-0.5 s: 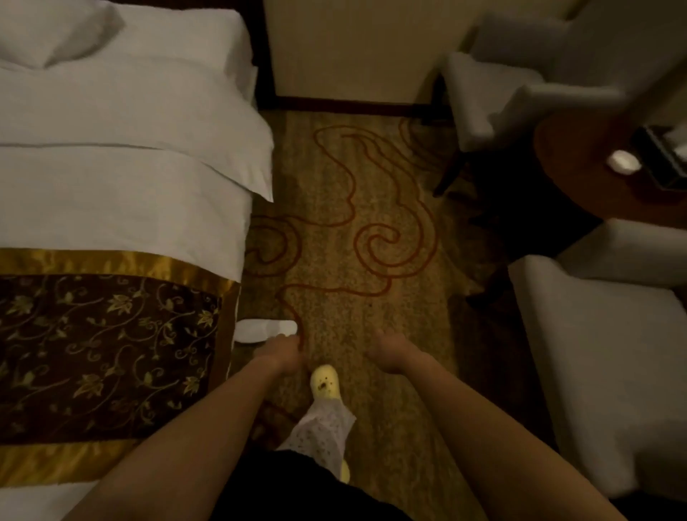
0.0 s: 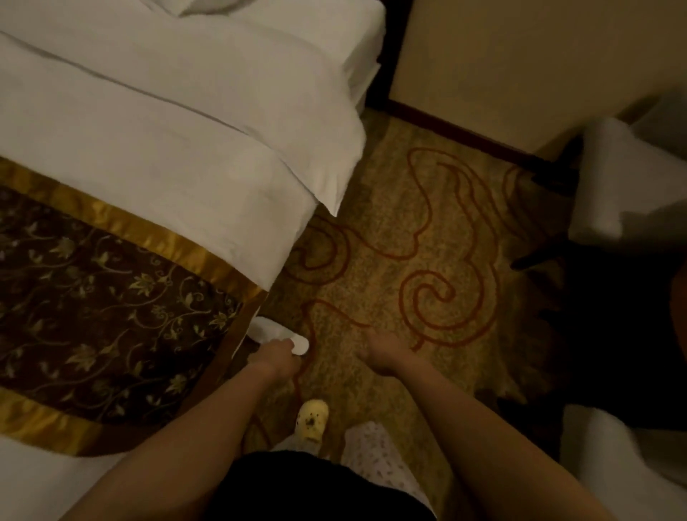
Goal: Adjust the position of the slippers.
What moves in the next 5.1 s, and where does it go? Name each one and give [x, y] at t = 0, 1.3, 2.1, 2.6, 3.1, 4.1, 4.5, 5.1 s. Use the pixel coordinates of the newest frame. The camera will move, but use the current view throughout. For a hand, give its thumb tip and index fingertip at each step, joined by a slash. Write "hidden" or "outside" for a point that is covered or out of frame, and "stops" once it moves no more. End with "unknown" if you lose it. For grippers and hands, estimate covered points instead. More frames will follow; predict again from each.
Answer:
white slipper with dark trim: [277, 335] [277, 335] [282, 324] [288, 319] stops
white slipper with dark trim: hidden hidden [279, 340] [278, 343] [269, 345] [273, 357] [277, 364] [271, 354]
left hand: [299, 355]/[289, 345] [285, 343]/[279, 347] [278, 342]/[273, 345] [273, 353]/[267, 354] [258, 339]/[257, 341] [270, 372]/[261, 374] [258, 371]/[254, 362] [266, 361]/[254, 364]
right hand: [355, 349]/[369, 329] [287, 333]/[287, 328] [284, 320]/[288, 315] [286, 315]/[285, 306] [269, 347]/[261, 344] [275, 339]/[270, 328] [266, 353]/[264, 354] [276, 342]/[272, 335]

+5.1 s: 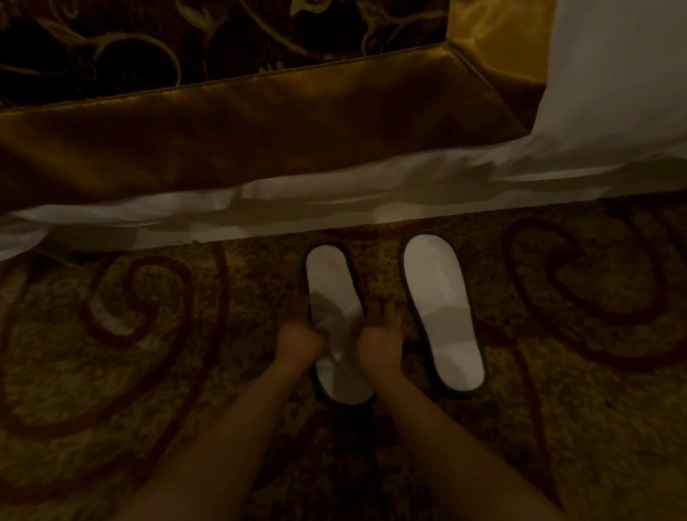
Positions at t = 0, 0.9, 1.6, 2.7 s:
white slipper with dark trim: [443, 313] [448, 304] [422, 285] [448, 315]
left hand: [320, 324]/[302, 305] [373, 292]/[363, 270] [356, 280]/[341, 273] [375, 361]/[345, 305]
right hand: [369, 318]/[375, 302] [425, 338]/[474, 296] [457, 295]/[486, 254] [415, 340]/[453, 294]

